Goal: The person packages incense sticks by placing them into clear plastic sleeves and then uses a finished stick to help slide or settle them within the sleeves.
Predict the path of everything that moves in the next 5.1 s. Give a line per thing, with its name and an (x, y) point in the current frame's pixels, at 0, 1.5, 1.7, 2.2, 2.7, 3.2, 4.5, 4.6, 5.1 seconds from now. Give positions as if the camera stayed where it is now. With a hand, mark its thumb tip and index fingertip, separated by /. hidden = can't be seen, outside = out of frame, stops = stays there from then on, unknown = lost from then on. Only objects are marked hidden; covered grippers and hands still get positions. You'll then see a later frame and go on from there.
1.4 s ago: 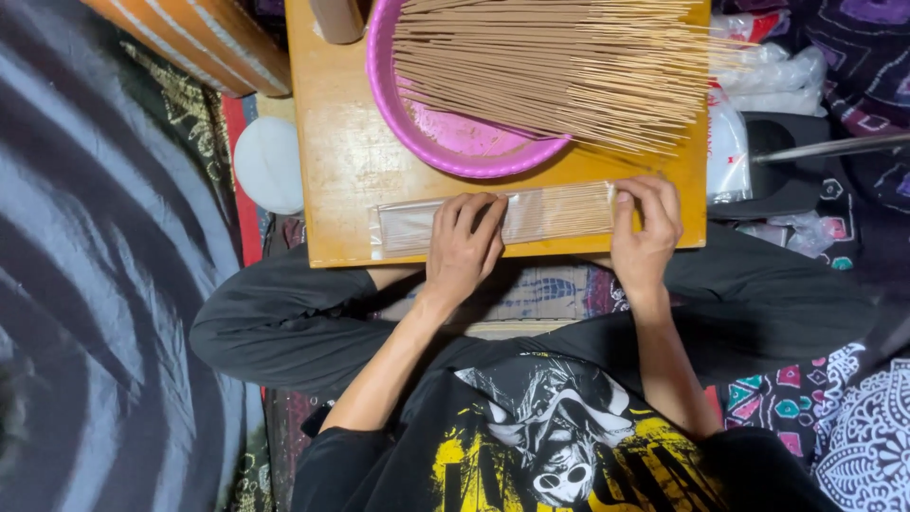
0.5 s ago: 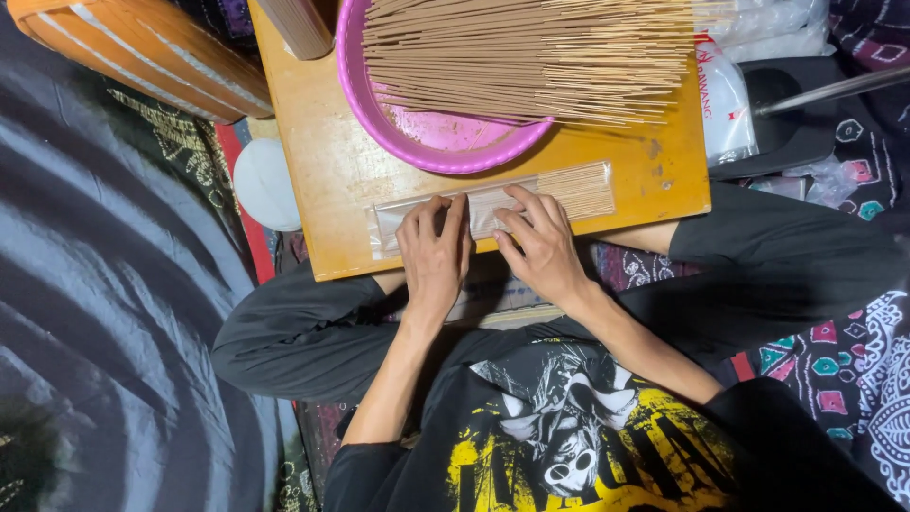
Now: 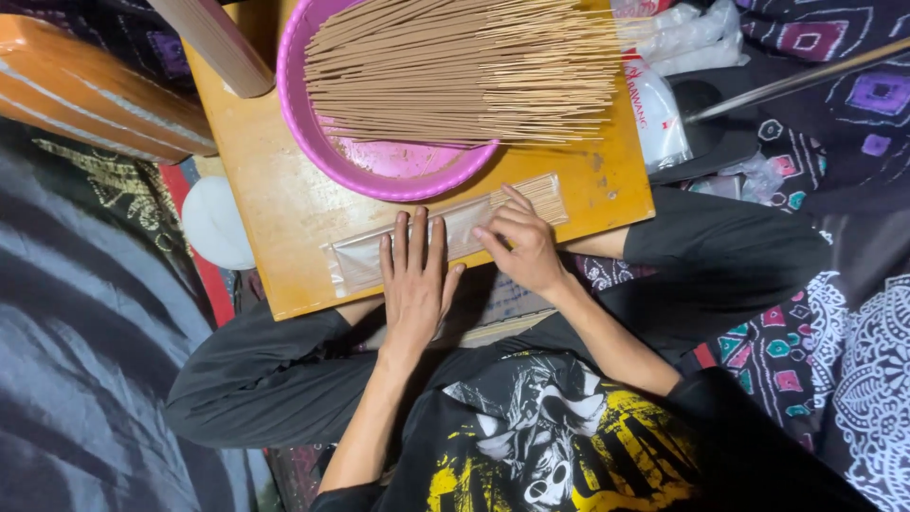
thin brown incense stick: hidden hidden (421, 128) (411, 189) (441, 201) (386, 232) (468, 219) (460, 220) (436, 242)
left hand: (464, 262)/(441, 219) (486, 196)/(490, 170) (496, 191)/(490, 157) (475, 191)/(469, 180) (323, 218)/(321, 208) (489, 228)/(482, 219) (381, 233)/(376, 228) (394, 231)/(386, 225) (477, 240)/(472, 228)
right hand: (477, 228)/(490, 242) (518, 135)/(515, 135) (517, 136)/(513, 137) (509, 192)/(500, 190) (541, 200)/(537, 193) (494, 227)/(484, 225) (556, 209)/(547, 205) (557, 207)/(548, 205) (539, 227)/(529, 227)

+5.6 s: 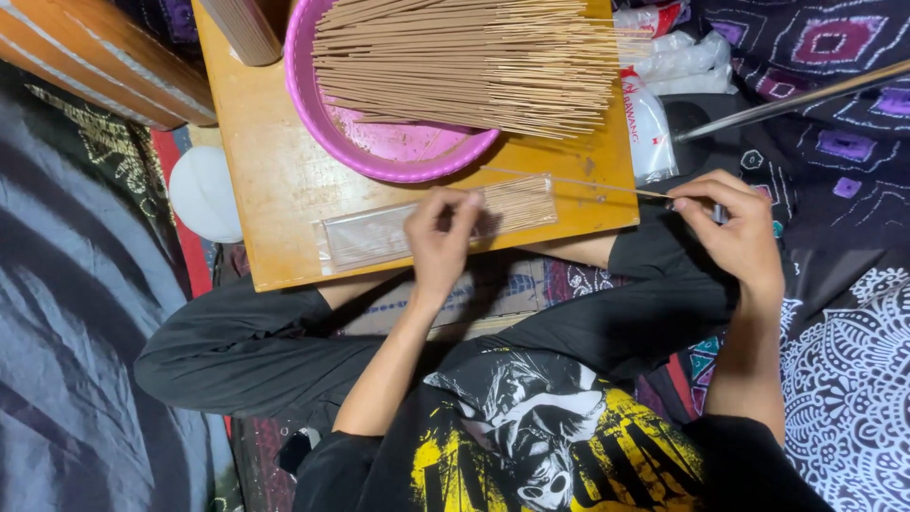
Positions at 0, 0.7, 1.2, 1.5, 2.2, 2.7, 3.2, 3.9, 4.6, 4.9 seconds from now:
thin brown incense stick: (590, 185) (628, 196) (632, 196) (632, 199) (591, 193) (511, 192) (531, 183) (502, 189) (461, 197) (457, 194)
left hand: (480, 200)/(478, 207) (536, 207)/(529, 197) (538, 210)/(533, 201) (536, 213)/(532, 203) (506, 220)/(503, 200) (442, 220)/(445, 202) (448, 215)/(443, 195) (452, 218)/(447, 198) stops
right hand: (680, 207)/(675, 194) (725, 217)/(717, 202) (730, 215)/(721, 200) (735, 219)/(726, 204) (683, 207)/(678, 199) (618, 186)/(611, 183) (627, 174)/(627, 169) (608, 178)/(605, 169) (566, 194)/(565, 180) (565, 191)/(567, 173)

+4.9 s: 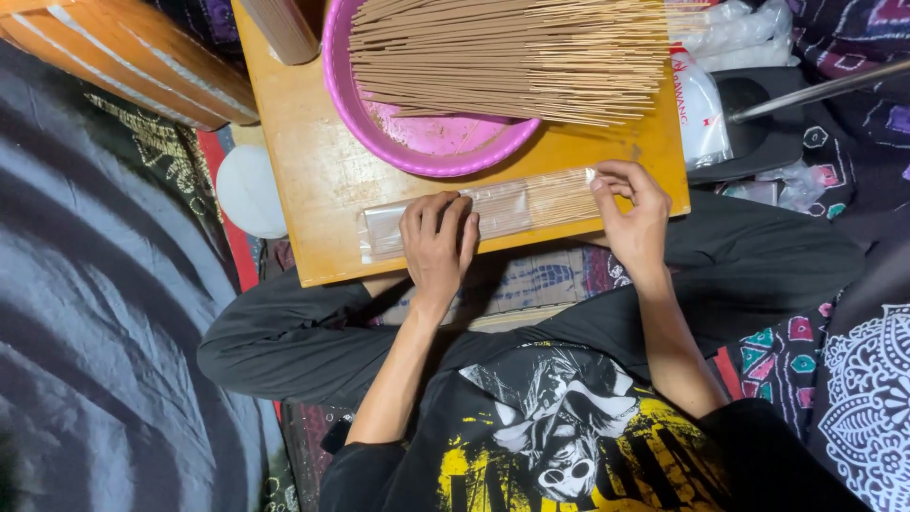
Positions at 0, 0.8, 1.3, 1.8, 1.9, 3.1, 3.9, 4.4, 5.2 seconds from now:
thin brown incense stick: hidden hidden hidden hidden hidden hidden (467, 124) (464, 119) (492, 107)
left hand: (476, 213)/(468, 200) (480, 241)/(456, 187) (493, 242)/(459, 188) (488, 245)/(462, 192) (487, 245)/(463, 192) (512, 212)/(504, 174) (421, 117)/(419, 111) (437, 97)/(434, 106) (441, 12)/(433, 14)
right hand: (596, 184)/(598, 165) (456, 239)/(473, 253) (565, 191)/(565, 196) (487, 228)/(482, 208) (526, 208)/(525, 193) (557, 94)/(553, 93) (570, 128)/(563, 123) (563, 170)/(553, 163) (550, 197)/(539, 194)

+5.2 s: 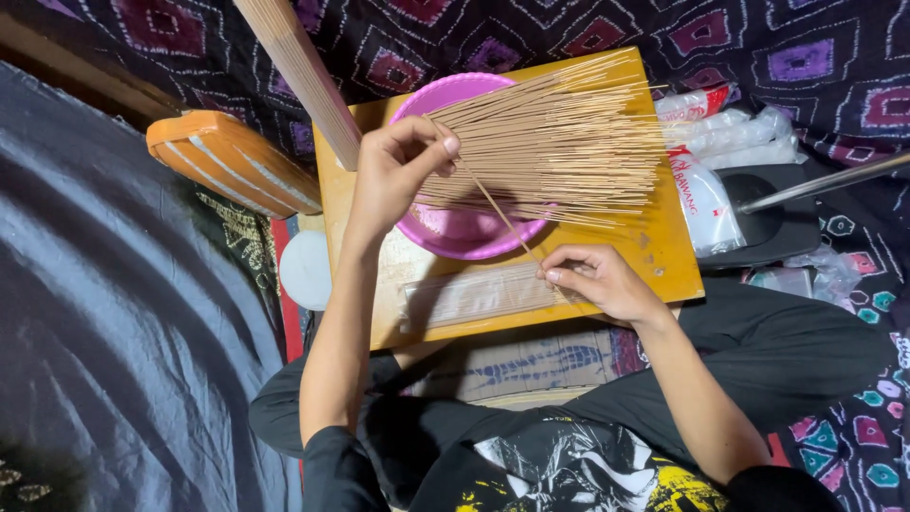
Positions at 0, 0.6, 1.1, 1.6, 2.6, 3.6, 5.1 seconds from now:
thin brown incense stick: (496, 208) (488, 159) (482, 167) (522, 212) (512, 222) (494, 203) (515, 195)
left hand: (456, 145)/(449, 147) (514, 195)/(506, 194) (510, 198)/(502, 196) (428, 163)/(429, 181) (421, 215)/(418, 211) (420, 140)/(418, 148) (518, 265)/(526, 258)
right hand: (551, 279)/(541, 277) (543, 258)/(536, 248) (546, 254)/(542, 240) (595, 227)/(590, 215) (586, 229)/(576, 225) (568, 259)/(558, 256) unknown

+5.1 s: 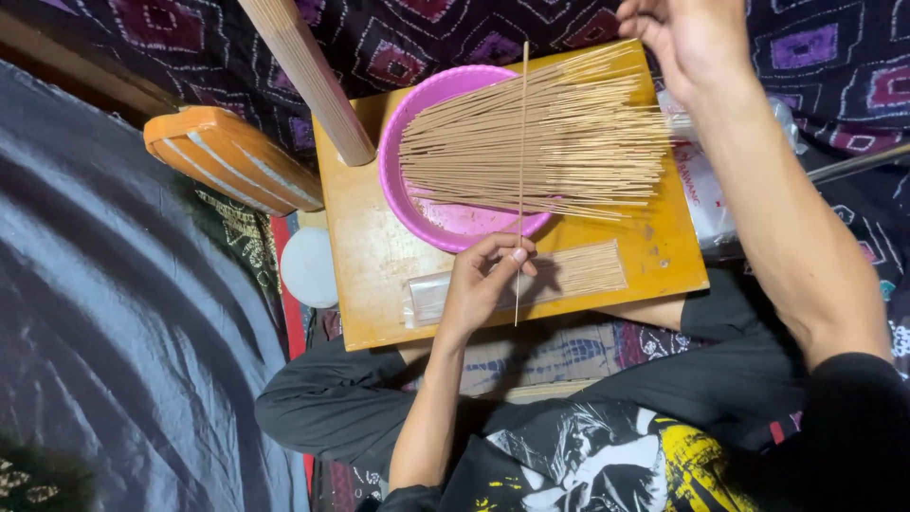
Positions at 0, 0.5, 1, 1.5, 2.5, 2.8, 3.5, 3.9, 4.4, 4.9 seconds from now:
thin brown incense stick: (522, 185) (524, 206) (524, 196) (491, 155) (462, 201) (462, 223) (501, 239) (460, 254) (577, 242) (681, 254)
left hand: (526, 256)/(534, 249) (525, 268)/(538, 268) (525, 256)/(544, 256) (522, 208)/(538, 206) (520, 211)/(518, 203) (531, 230)/(529, 221) (418, 245)/(417, 239) (532, 251)/(526, 239) (428, 249)/(431, 247) (576, 265)/(567, 255)

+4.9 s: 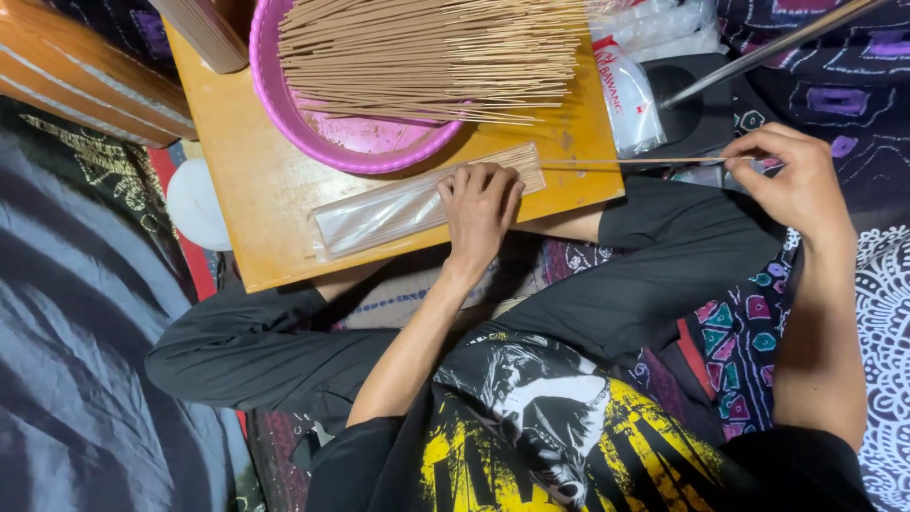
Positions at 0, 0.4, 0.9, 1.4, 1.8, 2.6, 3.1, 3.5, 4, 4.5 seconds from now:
thin brown incense stick: (631, 162) (611, 168) (572, 166) (543, 177) (501, 183) (526, 175) (464, 184) (451, 184) hidden hidden
left hand: (522, 181)/(512, 172) (517, 191)/(511, 179) (423, 212)/(412, 192) (430, 217)/(422, 205) (432, 219)/(431, 209) (432, 223)/(426, 205) (433, 220)/(431, 209) (432, 217)/(430, 206) (431, 216)/(427, 199) (429, 217)/(427, 199)
right hand: (736, 168)/(728, 151) (714, 168)/(706, 156) (671, 160)/(666, 149) (644, 164)/(639, 155) (600, 164)/(593, 159) (626, 157)/(621, 145) (573, 166)/(567, 161) (559, 169)/(551, 158) (522, 186)/(517, 187) (485, 205)/(495, 222)

